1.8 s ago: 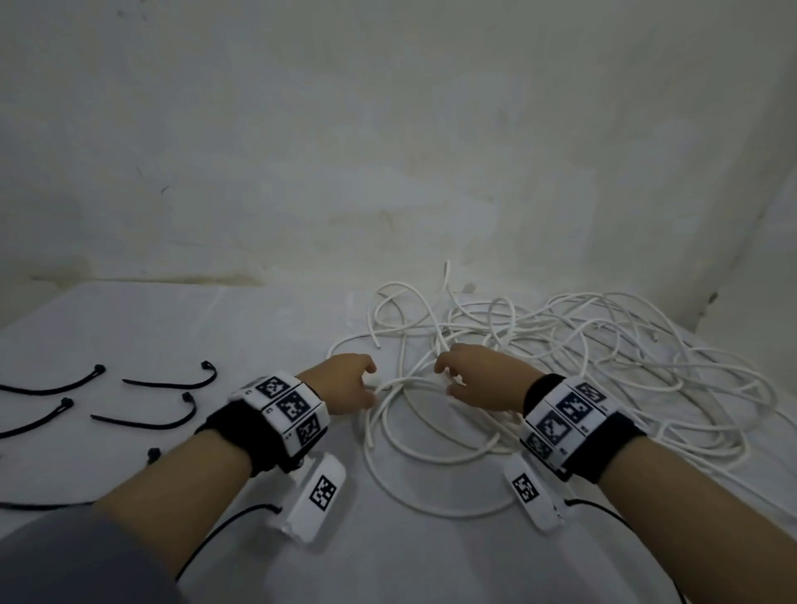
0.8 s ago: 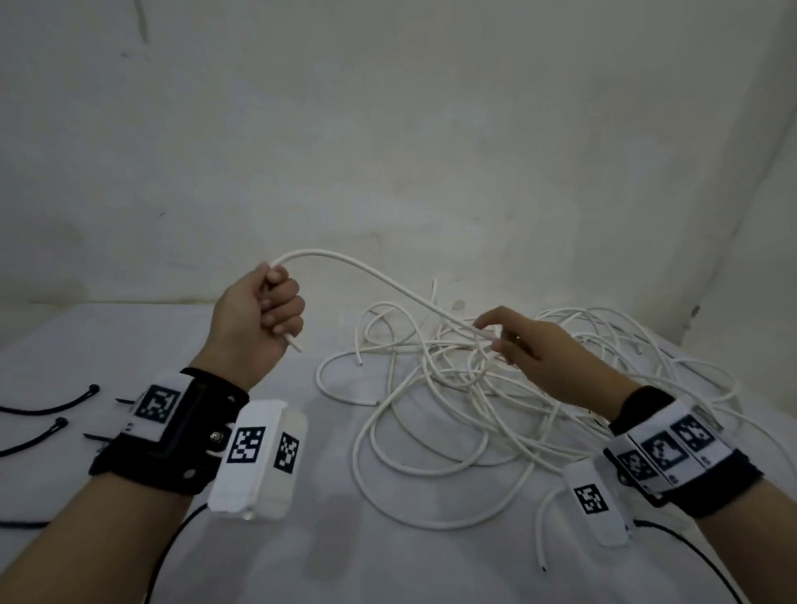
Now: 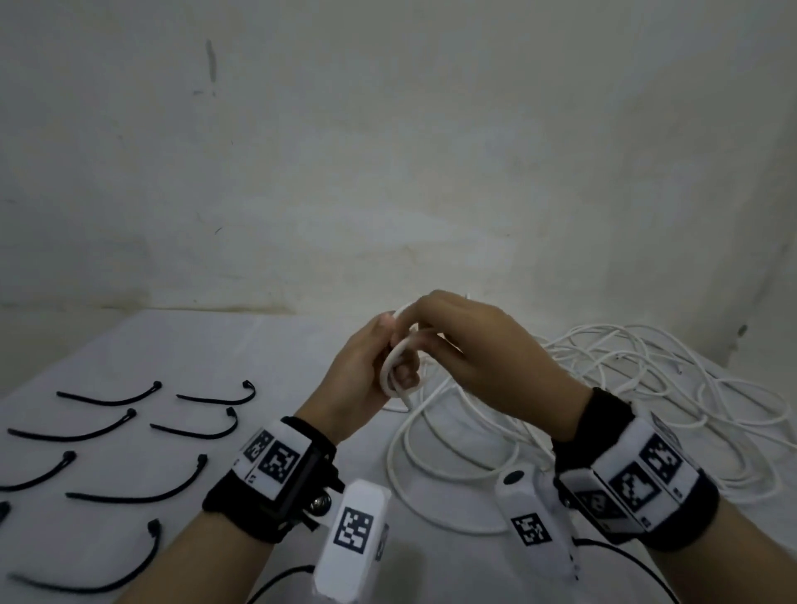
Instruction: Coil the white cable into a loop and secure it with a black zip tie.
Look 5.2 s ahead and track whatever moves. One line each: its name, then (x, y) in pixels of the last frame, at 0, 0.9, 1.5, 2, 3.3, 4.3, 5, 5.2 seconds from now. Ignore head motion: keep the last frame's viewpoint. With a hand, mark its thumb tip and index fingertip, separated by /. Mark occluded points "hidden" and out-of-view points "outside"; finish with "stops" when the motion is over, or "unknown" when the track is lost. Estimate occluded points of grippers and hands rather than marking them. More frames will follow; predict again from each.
white cable: (417, 380) (397, 329) (390, 348) (380, 351) (404, 384) (392, 359) (373, 349) (362, 349)
left hand: (392, 313)/(400, 342) (307, 320)/(313, 340) (298, 324)/(307, 344) (330, 332)/(343, 358) (370, 334)/(386, 365) (329, 331)/(330, 365) (304, 330)/(307, 360) (288, 326)/(296, 354)
right hand: (412, 334)/(396, 329) (450, 340)/(443, 332) (485, 401)/(449, 377) (387, 416)/(375, 411) (406, 346)/(384, 347) (461, 353)/(450, 343) (501, 353)/(492, 348) (477, 368)/(466, 371)

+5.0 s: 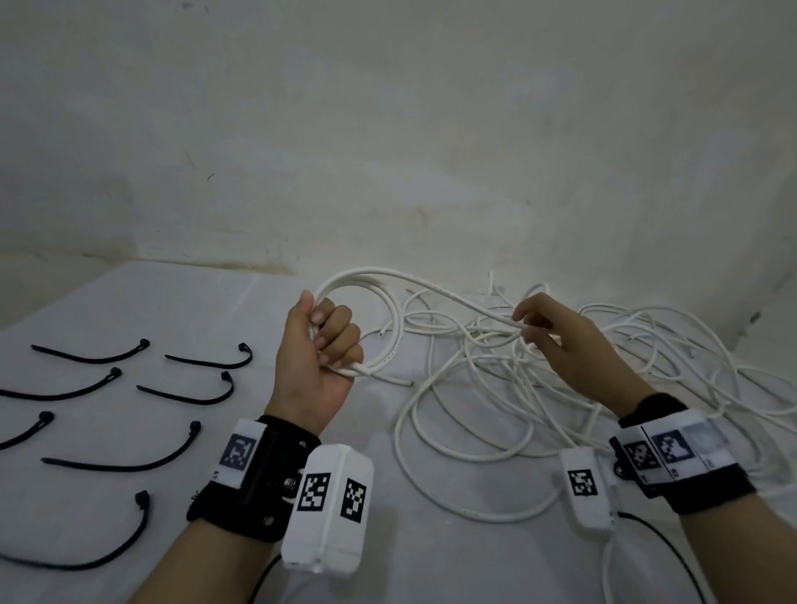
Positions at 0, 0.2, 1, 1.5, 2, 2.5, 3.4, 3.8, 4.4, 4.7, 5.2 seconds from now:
white cable: (386, 318) (374, 316) (403, 356) (410, 368) (410, 367) (416, 355) (435, 298) (373, 254) (383, 266) (449, 304) (475, 324)
left hand: (312, 293)/(316, 327) (293, 287)/(303, 319) (365, 304)/(387, 334) (373, 312)/(402, 334) (375, 308)/(389, 351) (385, 300)/(404, 336) (412, 241)/(403, 276) (300, 214)/(308, 248) (331, 219)/(341, 252) (434, 254)/(436, 287) (452, 248)/(452, 296)
right hand: (524, 329)/(516, 324) (497, 344)/(486, 347) (391, 347)/(405, 341) (393, 336)/(412, 337) (398, 320)/(419, 312) (433, 318)/(407, 302) (476, 276)/(463, 270) (534, 291)/(519, 289) (449, 342)/(432, 345) (453, 297)/(443, 296) (473, 260)/(474, 246)

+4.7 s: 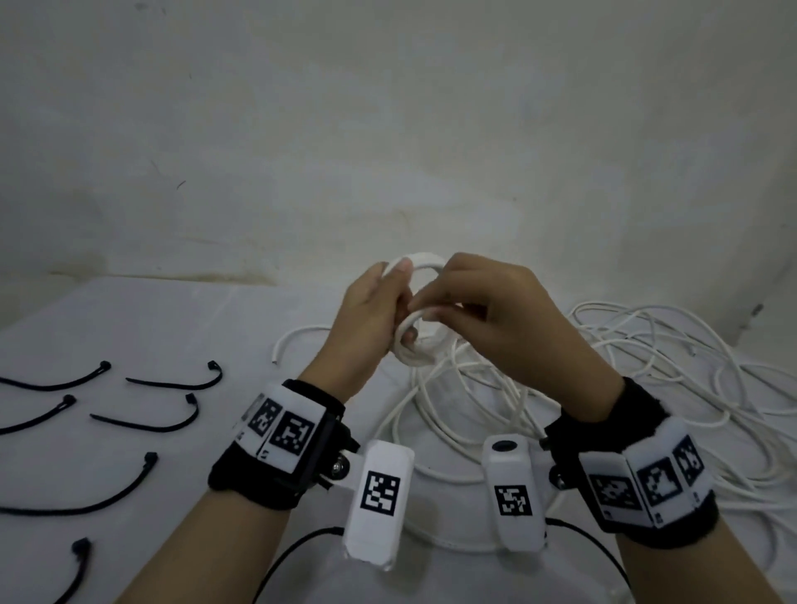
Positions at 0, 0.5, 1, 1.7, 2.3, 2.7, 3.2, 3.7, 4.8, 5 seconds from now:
white cable: (421, 314) (449, 335) (439, 327) (438, 330) (383, 282) (365, 272) (350, 263) (347, 275) (444, 324) (441, 325)
left hand: (404, 259)/(407, 295) (417, 251)/(422, 305) (424, 276)/(425, 275) (419, 277)/(436, 307) (338, 240)/(360, 265) (311, 231)/(338, 252) (289, 230)/(320, 250) (293, 234)/(317, 251) (429, 259)/(431, 300) (449, 294)/(441, 293)
right hand: (423, 306)/(412, 305) (445, 264)/(446, 248) (454, 284)/(432, 253) (443, 283)/(437, 274) (478, 281)/(473, 262) (484, 295)/(474, 275) (529, 277)/(492, 255) (473, 325)/(421, 333) (432, 272)/(464, 272) (435, 267)/(463, 268)

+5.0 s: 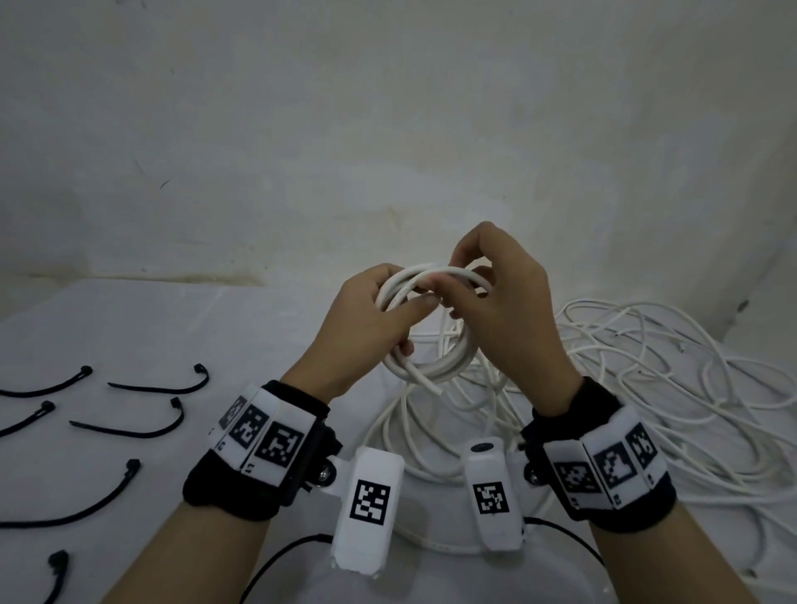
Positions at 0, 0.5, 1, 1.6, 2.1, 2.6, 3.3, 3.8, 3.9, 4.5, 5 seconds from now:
white cable: (430, 324) (416, 323) (426, 317) (471, 287) (522, 255) (510, 256) (480, 276) (463, 282) (458, 282) (427, 306) (427, 312)
left hand: (437, 292)/(429, 291) (406, 273)/(411, 268) (409, 259)/(422, 256) (412, 284)/(456, 310) (495, 379)/(487, 377) (461, 323)/(472, 326) (436, 333)/(450, 330) (386, 277)/(403, 263) (383, 270)/(400, 247) (390, 253)/(423, 246) (412, 260)/(420, 266)
right hand: (422, 265)/(450, 265) (439, 302)/(405, 259) (443, 254)/(419, 264) (523, 211)/(511, 269) (599, 188)/(568, 249) (590, 179)/(555, 244) (555, 204)/(522, 260) (533, 219)/(509, 274) (521, 223)/(501, 278) (470, 236)/(463, 293) (454, 239)/(436, 296)

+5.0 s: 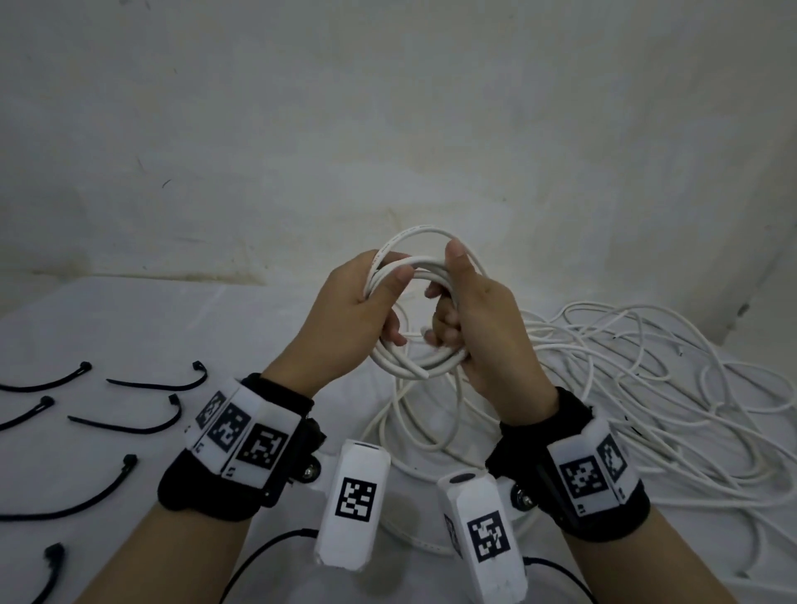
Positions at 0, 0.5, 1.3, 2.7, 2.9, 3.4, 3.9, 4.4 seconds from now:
white cable: (422, 311) (424, 315) (406, 310) (399, 310) (399, 304) (397, 304) (390, 298) (388, 290)
left hand: (408, 260)/(416, 266) (418, 262)/(428, 269) (397, 254)/(405, 222) (385, 248)/(403, 253) (387, 241)/(405, 242) (384, 234)/(398, 241) (386, 235)/(389, 243) (358, 222)/(388, 232)
right hand: (449, 239)/(432, 296) (420, 290)/(439, 229) (430, 278)/(414, 254) (453, 296)/(443, 301) (440, 288)/(431, 294) (433, 296)/(421, 282) (398, 268)/(391, 242) (404, 251)/(391, 225)

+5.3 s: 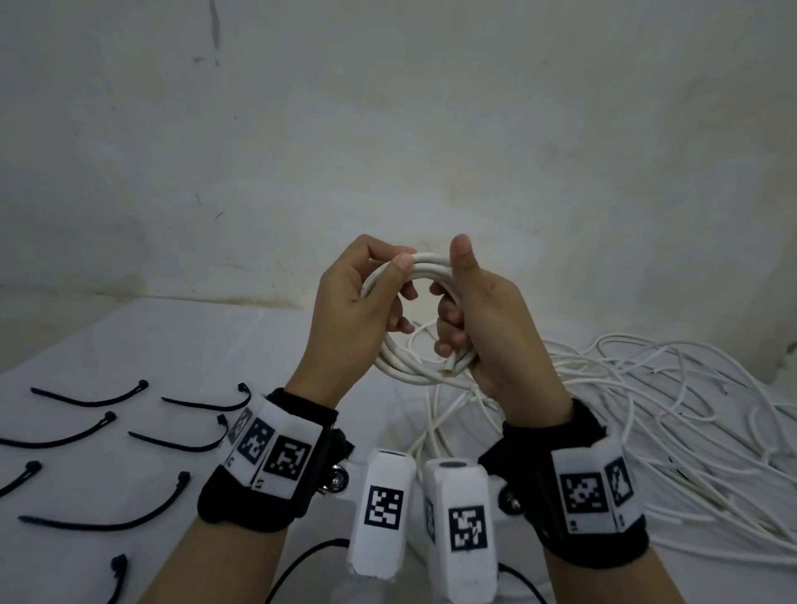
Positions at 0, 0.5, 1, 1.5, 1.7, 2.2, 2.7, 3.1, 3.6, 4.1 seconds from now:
white cable: (418, 319) (431, 318) (384, 347) (357, 361) (354, 364) (348, 372) (362, 362) (365, 359) (370, 351) (382, 346)
black zip tie: (117, 590) (117, 590) (117, 590) (117, 590) outside outside (38, 441) (190, 408) (350, 346) (381, 277)
left hand: (405, 255)/(411, 263) (394, 262)/(424, 285) (350, 299)/(370, 320) (156, 516)/(133, 510) (131, 600)/(99, 558) (102, 594)/(86, 593) (114, 398)/(116, 386) (232, 395)/(208, 379) (361, 371)/(345, 354) (397, 306)/(350, 252)
right hand: (461, 232)/(429, 289) (472, 249)/(444, 300) (412, 278)/(415, 331) (383, 287)/(388, 342) (380, 289)/(383, 346) (369, 297)/(373, 351) (387, 293)/(387, 345) (397, 290)/(393, 342) (400, 279)/(374, 332) (403, 273)/(397, 313)

